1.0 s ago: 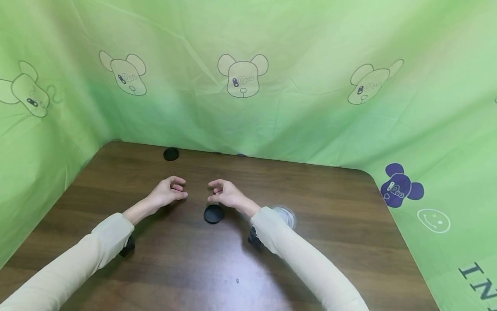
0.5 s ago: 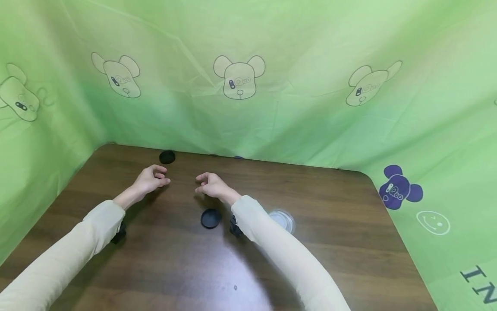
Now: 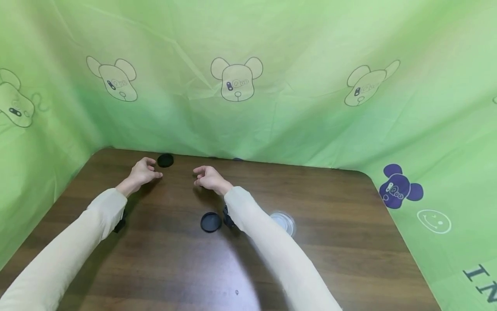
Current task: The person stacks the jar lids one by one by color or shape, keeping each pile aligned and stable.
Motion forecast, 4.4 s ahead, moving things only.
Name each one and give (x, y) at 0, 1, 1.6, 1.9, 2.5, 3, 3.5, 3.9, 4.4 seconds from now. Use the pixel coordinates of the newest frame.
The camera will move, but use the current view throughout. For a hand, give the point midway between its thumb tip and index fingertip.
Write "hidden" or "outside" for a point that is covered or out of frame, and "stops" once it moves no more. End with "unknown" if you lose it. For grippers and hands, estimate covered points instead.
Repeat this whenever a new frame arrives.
black round jar lid: (165, 160) (164, 161) (172, 166) (173, 166) (175, 167) (177, 170) (180, 168) (185, 167) (190, 170)
left hand: (172, 168) (174, 162) (179, 167) (184, 167) (186, 168) (189, 170) (191, 169) (196, 168) (200, 171)
right hand: (207, 177) (190, 167) (191, 165) (190, 166) (191, 168) (194, 170) (197, 168) (202, 167) (206, 170)

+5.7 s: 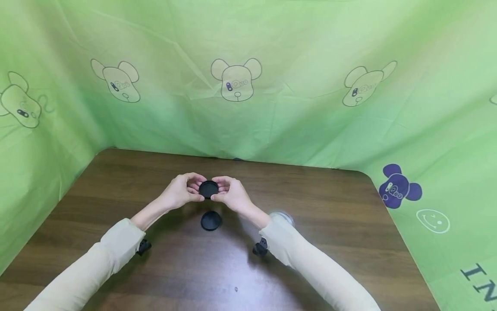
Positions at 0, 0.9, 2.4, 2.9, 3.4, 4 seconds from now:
black round jar lid: (208, 189) (210, 211) (210, 217) stops
left hand: (217, 190) (220, 212) (219, 219) stops
right hand: (225, 189) (227, 211) (227, 218) stops

